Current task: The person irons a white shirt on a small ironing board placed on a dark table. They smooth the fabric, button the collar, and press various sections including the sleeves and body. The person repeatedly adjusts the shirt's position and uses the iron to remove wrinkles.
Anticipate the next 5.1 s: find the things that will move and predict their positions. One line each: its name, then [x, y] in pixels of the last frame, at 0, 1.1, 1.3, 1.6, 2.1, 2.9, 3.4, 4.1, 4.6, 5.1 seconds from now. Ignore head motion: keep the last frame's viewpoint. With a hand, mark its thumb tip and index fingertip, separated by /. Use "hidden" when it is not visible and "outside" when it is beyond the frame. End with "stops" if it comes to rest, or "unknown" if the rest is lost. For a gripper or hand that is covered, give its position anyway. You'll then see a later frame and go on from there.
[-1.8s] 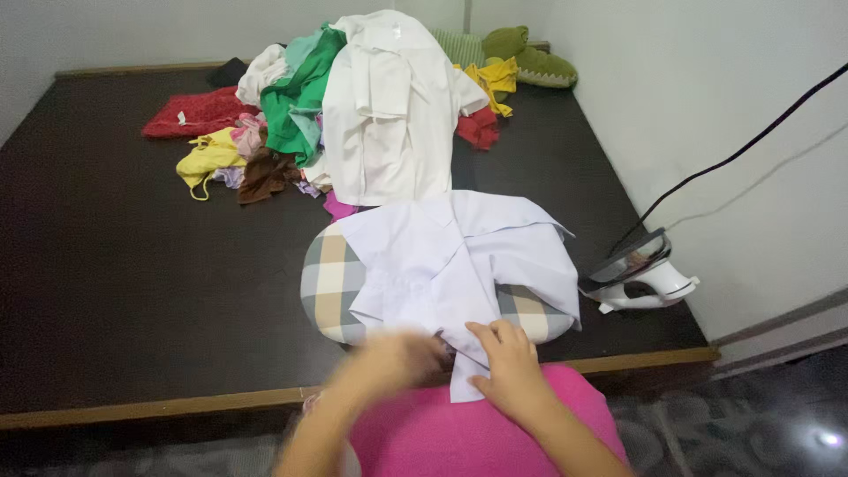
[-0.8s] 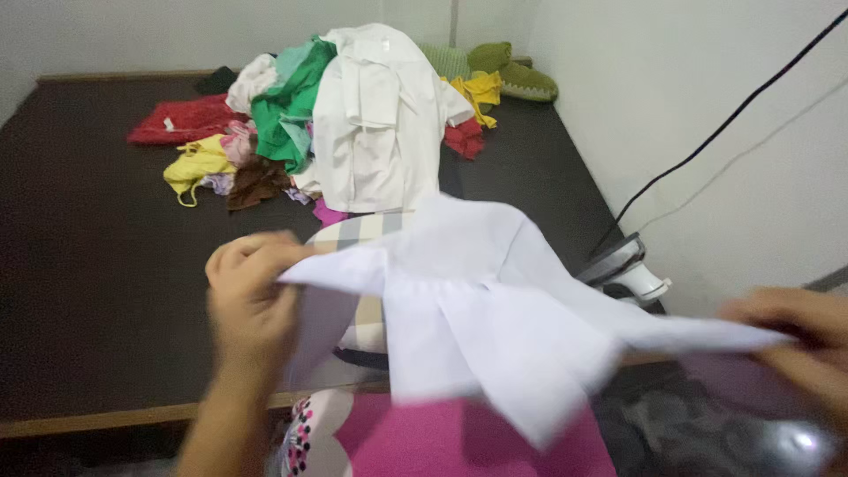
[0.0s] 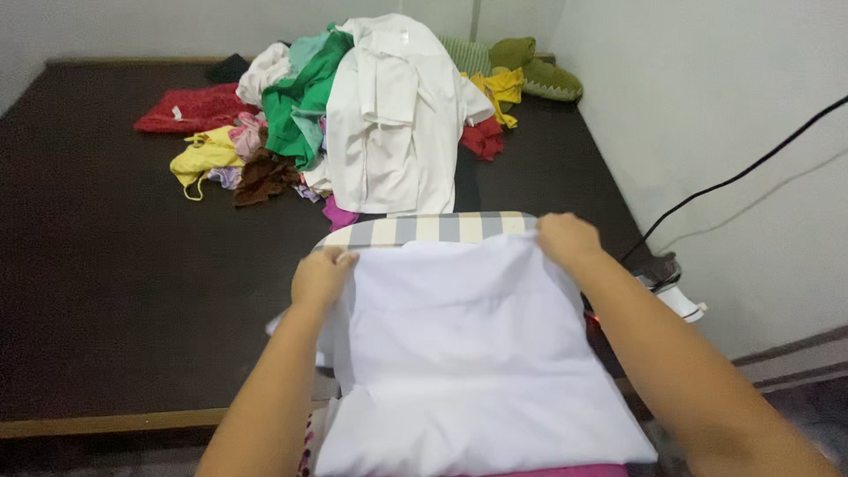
white button-up shirt with lavender tint: [470, 358] [447, 333] [440, 333] [448, 345] [450, 362] [449, 354] stops
white corded clothes iron: [669, 289] [669, 289] [669, 289] [669, 289] [669, 289] [669, 289] [669, 289] [531, 240] [392, 268] [397, 262]
left hand: [356, 257]/[347, 264] [384, 237]/[358, 220] [360, 249]/[330, 228] [346, 341]/[285, 325] [347, 400]/[338, 377] [409, 286]/[389, 253] [407, 288]/[385, 254] [344, 296]/[323, 275] [328, 294]/[321, 275] [319, 295]/[313, 274]
right hand: [537, 241]/[538, 232] [487, 224]/[487, 184] [483, 270]/[479, 238] [574, 358]/[592, 314] [598, 397]/[588, 362] [490, 268]/[513, 232] [653, 334]/[693, 327] [537, 247]/[552, 215] [387, 279]/[390, 247] [391, 275]/[393, 243]

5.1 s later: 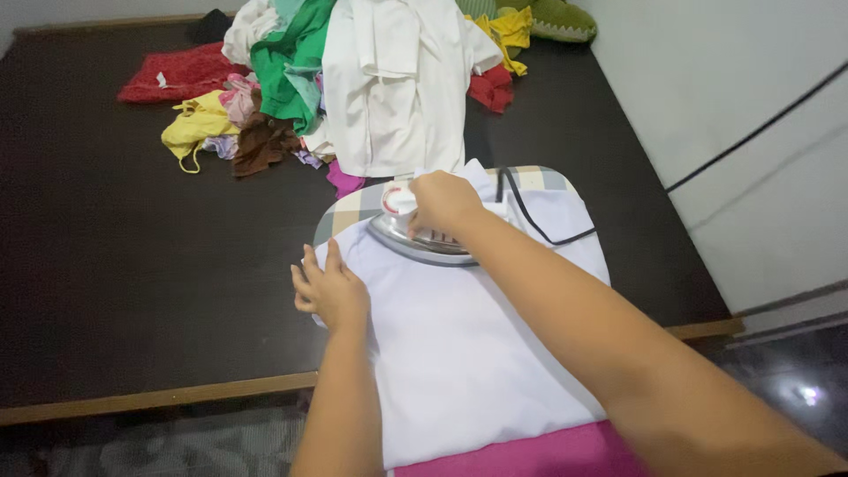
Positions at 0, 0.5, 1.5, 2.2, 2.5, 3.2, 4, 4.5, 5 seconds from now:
white corded clothes iron: [431, 229] [416, 236] [421, 250] [416, 232] [413, 233] [545, 233] [556, 248] [553, 239] [552, 226]
left hand: [341, 266]/[334, 243] [343, 267]/[333, 242] [339, 265]/[333, 244] [339, 267]/[335, 244] [341, 267]/[334, 245] [344, 273]/[331, 238] [429, 251]/[410, 215] stops
right hand: [418, 242]/[419, 209] [409, 248]/[412, 214] [412, 261]/[413, 227] [400, 236]/[411, 206] [396, 238]/[405, 205] [527, 236]/[529, 191] [534, 232]/[556, 224] [531, 219]/[556, 202] [537, 201]/[563, 187]

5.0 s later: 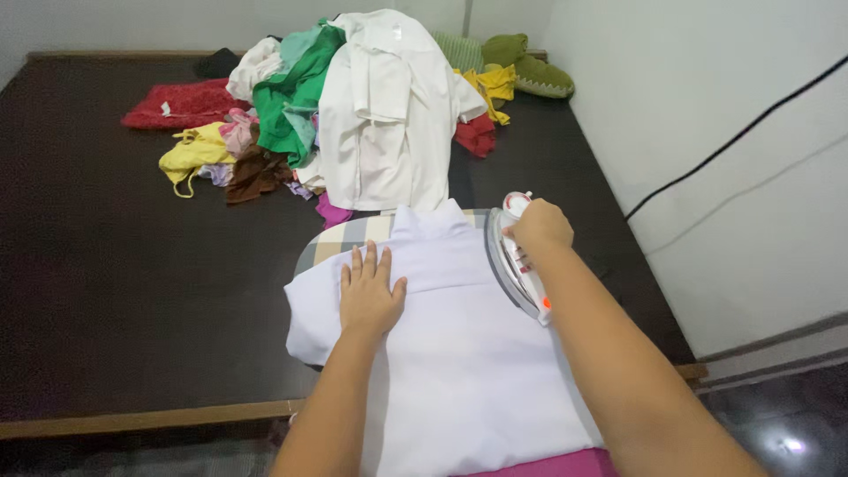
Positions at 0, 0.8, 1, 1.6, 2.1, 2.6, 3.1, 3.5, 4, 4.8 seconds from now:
white corded clothes iron: [519, 258] [502, 281] [454, 280] [392, 268] [392, 282] [393, 281] [474, 267] [504, 267] [640, 267] [632, 288]
left hand: [403, 282]/[384, 249] [336, 283]/[329, 257] [333, 283]/[324, 259] [321, 297]/[316, 262] [318, 298]/[312, 259] [319, 302]/[317, 259] [318, 299]/[316, 262] [324, 298]/[316, 260] [428, 276]/[411, 245] [397, 262]/[384, 228]
right hand: [506, 235]/[531, 222] [488, 273]/[501, 247] [446, 281]/[452, 256] [382, 268]/[388, 245] [386, 285]/[387, 256] [389, 285]/[388, 259] [465, 265]/[473, 242] [499, 261]/[504, 236] [657, 275]/[663, 257] [638, 297]/[650, 278]

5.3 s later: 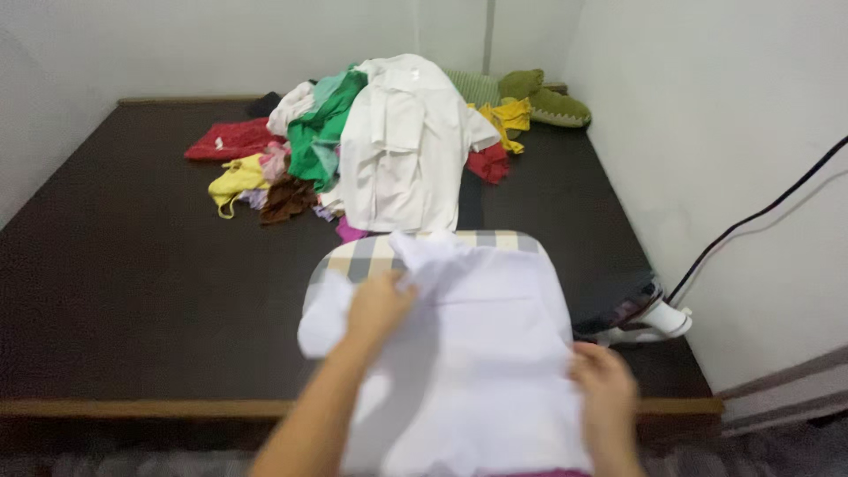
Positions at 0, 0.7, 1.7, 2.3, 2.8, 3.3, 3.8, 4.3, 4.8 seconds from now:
white button-up shirt with lavender tint: [457, 351] [480, 386] [518, 390] [455, 373] [444, 373] [441, 369] [445, 376] [445, 368] [445, 368]
left hand: [415, 290]/[402, 277] [392, 333]/[399, 292] [210, 371]/[220, 319] [368, 289]/[347, 286] [359, 283]/[348, 287] [348, 272]/[338, 278] [328, 289]/[316, 287] [390, 320]/[384, 286] [409, 334]/[403, 294]
right hand: [577, 363]/[576, 348] [507, 327]/[487, 306] [675, 152]/[679, 144] [502, 269]/[514, 259] [421, 263]/[432, 238] [442, 261]/[445, 247] [552, 290]/[559, 287] [483, 308]/[480, 287] [452, 313]/[463, 271]

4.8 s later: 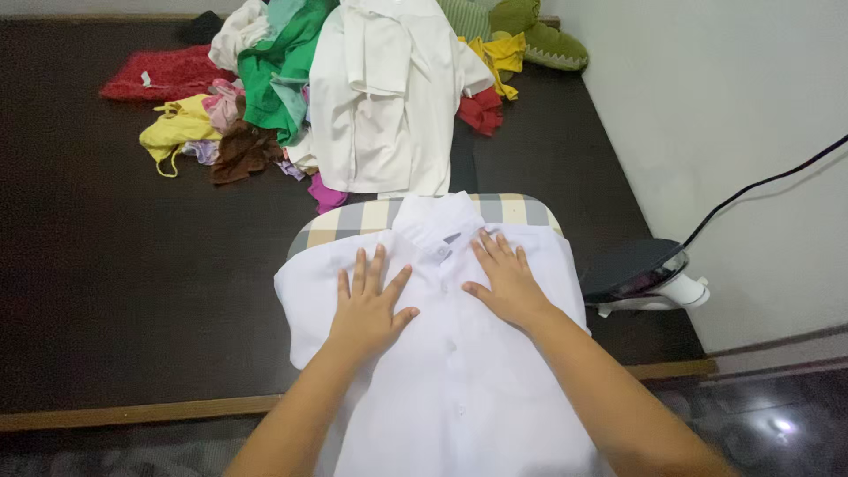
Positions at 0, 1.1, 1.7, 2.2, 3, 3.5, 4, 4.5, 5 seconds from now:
white corded clothes iron: [643, 277] [645, 284] [566, 289] [550, 259] [546, 256] [539, 251] [521, 258] [516, 263] [542, 263]
left hand: [417, 313]/[408, 268] [506, 286]/[501, 249] [451, 290]/[450, 267] [453, 251]/[447, 225] [434, 215]/[426, 219] [434, 217]/[424, 222] [436, 210]/[431, 217] [420, 230]/[413, 213] [425, 297]/[395, 254]
right hand: [464, 287]/[474, 240] [648, 293]/[660, 278] [548, 288]/[557, 255] [538, 262]/[545, 229] [534, 252]/[548, 229] [526, 251]/[537, 227] [512, 264]/[515, 237] [509, 270]/[511, 240] [541, 262]/[543, 231]

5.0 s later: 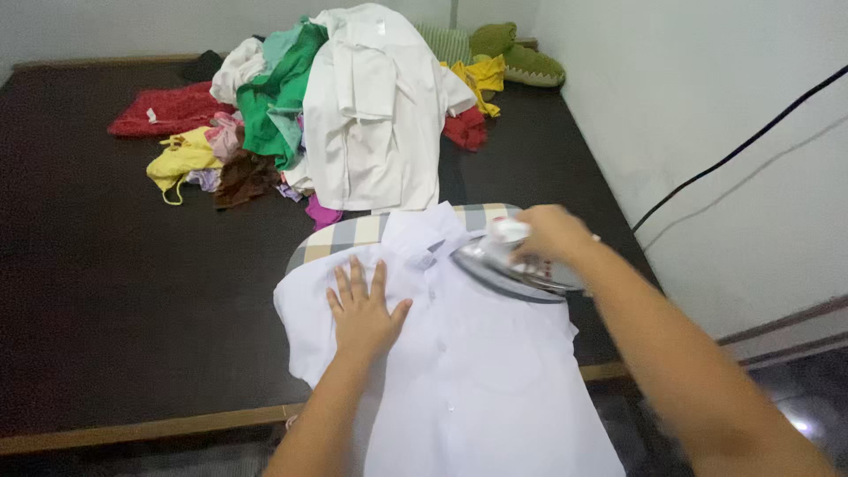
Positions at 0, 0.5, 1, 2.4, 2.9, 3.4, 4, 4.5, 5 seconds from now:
white button-up shirt with lavender tint: [440, 344] [440, 344] [440, 344] [440, 368] [434, 380] [444, 397] [444, 402] [442, 399] [445, 406]
white corded clothes iron: [514, 265] [629, 268] [623, 280] [637, 304] stops
left hand: [408, 303]/[379, 262] [401, 308]/[376, 266] [400, 307]/[376, 268] [377, 300]/[386, 299] [379, 329]/[382, 331] [370, 302]/[378, 301] [360, 311]/[385, 321] [370, 322]/[375, 314] [371, 306]/[372, 296]
right hand: [517, 265]/[519, 236] [650, 276]/[658, 262] [637, 293]/[654, 276] [499, 299]/[498, 281] [468, 265]/[462, 252] [499, 286]/[488, 284] [516, 291]/[499, 298] [538, 313]/[532, 292] [518, 343]/[510, 322]

